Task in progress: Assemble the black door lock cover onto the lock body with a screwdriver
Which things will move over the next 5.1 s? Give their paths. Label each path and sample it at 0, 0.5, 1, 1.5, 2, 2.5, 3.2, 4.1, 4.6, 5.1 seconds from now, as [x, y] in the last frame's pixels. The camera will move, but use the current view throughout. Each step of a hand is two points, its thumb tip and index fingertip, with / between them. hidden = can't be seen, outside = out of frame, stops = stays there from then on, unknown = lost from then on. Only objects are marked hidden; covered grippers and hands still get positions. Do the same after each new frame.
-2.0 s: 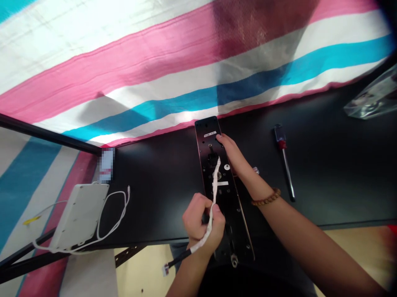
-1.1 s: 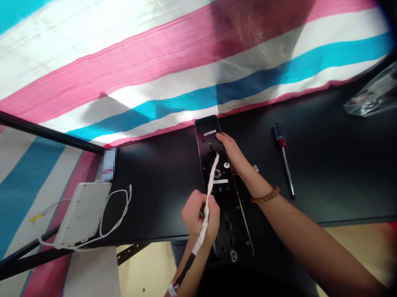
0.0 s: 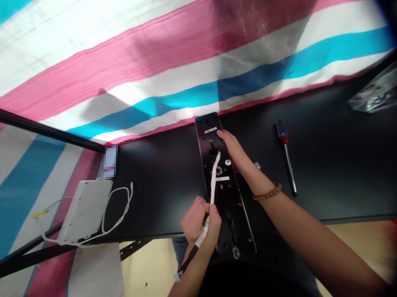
white-wrapped cable: [211, 211] [213, 212] [213, 215] [213, 215] [212, 215] [215, 216] [220, 214] [224, 209] stops
left hand: [212, 205]/[215, 222] [216, 215]/[214, 228] [215, 223]/[214, 233] [213, 225]/[217, 235] [207, 230]/[214, 237] [208, 241]/[213, 245] [206, 244]/[210, 243] [205, 161]/[200, 154] stops
right hand: [218, 131]/[214, 136] [217, 131]/[216, 137] [217, 131]/[214, 135] [217, 131]/[214, 136] [217, 131]/[215, 135] [217, 132]/[215, 136] [217, 131]/[214, 136] [233, 131]/[232, 122] unknown

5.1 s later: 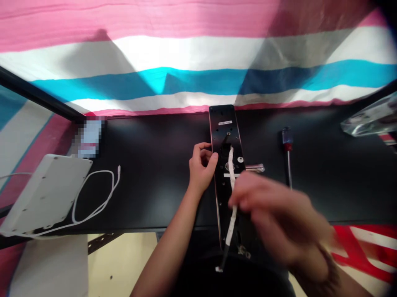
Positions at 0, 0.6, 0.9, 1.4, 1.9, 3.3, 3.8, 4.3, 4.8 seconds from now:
black lock cover plate: [228, 180] [230, 181] [229, 182] [231, 184] stops
screwdriver with red and blue handle: [288, 155] [288, 155] [288, 155] [288, 155] [289, 161] [309, 152] [294, 150] [307, 70] [270, 70]
left hand: [217, 154]/[212, 148] [212, 150]/[210, 148] [213, 135]/[209, 133] [211, 140]/[208, 134] [214, 141]/[209, 134] [212, 139]/[208, 128] [216, 168]/[220, 167] [191, 164]/[188, 155] [224, 182]/[218, 159]
right hand: [255, 179]/[247, 183] [237, 127]/[235, 136] [238, 124]/[237, 136] [237, 122]/[237, 136] [284, 131]/[284, 135] [251, 159]/[247, 157] [263, 156]/[255, 157] [268, 82]/[262, 90] [245, 89]/[243, 93]

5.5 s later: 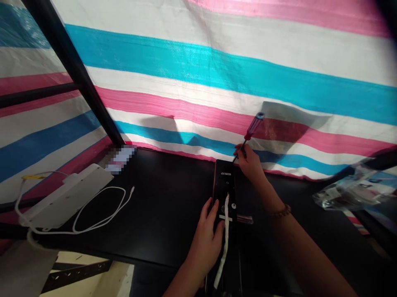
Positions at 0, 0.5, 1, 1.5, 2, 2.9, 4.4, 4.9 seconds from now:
white-wrapped cable: [226, 243] [226, 243] [226, 243] [226, 243] [226, 243] [226, 243] [226, 243] [238, 241]
black lock cover plate: [228, 226] [228, 226] [228, 226] [228, 226] [228, 226] [228, 226] [238, 224] [282, 234]
screwdriver with red and blue handle: [247, 139] [254, 138] [258, 137] [267, 142] [287, 159] [279, 219] hidden [262, 193]
left hand: [220, 221]/[218, 200] [218, 225]/[218, 203] [218, 227]/[219, 205] [218, 228]/[219, 207] [219, 230]/[219, 209] [218, 228]/[221, 219] [212, 233]/[215, 213] [223, 224]/[230, 213]
right hand: [238, 151]/[235, 150] [241, 150]/[241, 147] [244, 150]/[243, 146] [250, 152]/[248, 148] [265, 156]/[261, 154] [260, 219]/[255, 214] [237, 199]/[232, 194] unknown

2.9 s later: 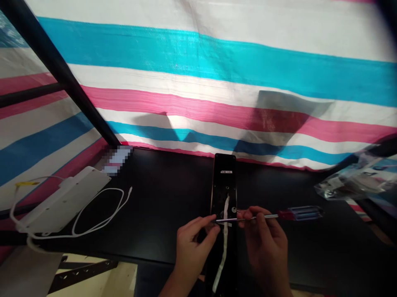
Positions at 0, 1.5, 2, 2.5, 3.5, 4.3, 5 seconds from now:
white-wrapped cable: [225, 247] [225, 247] [240, 240] [248, 236] [248, 236] [248, 236] [237, 249]
black lock cover plate: [225, 228] [234, 221] [283, 228] [314, 232] [305, 229] stops
screwdriver with red and blue handle: [276, 215] hidden [263, 187] stops
small brass plate with hole: hidden hidden [222, 215] [189, 221] hidden hidden [185, 223]
left hand: [216, 226]/[218, 217] [211, 230]/[213, 210] [222, 220]/[228, 210] [186, 218]/[191, 209] [213, 178]/[216, 176] [214, 183]/[219, 184] [217, 236]/[207, 215]
right hand: [258, 215]/[252, 210] [234, 196]/[229, 191] unknown

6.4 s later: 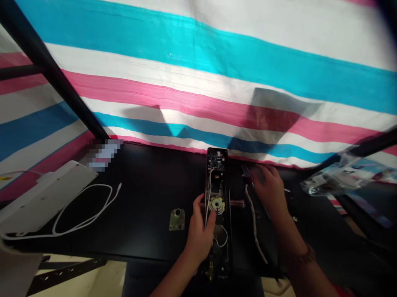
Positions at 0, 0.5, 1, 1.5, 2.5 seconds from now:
right hand: [253, 172]/[253, 167] [226, 219]/[221, 213] stops

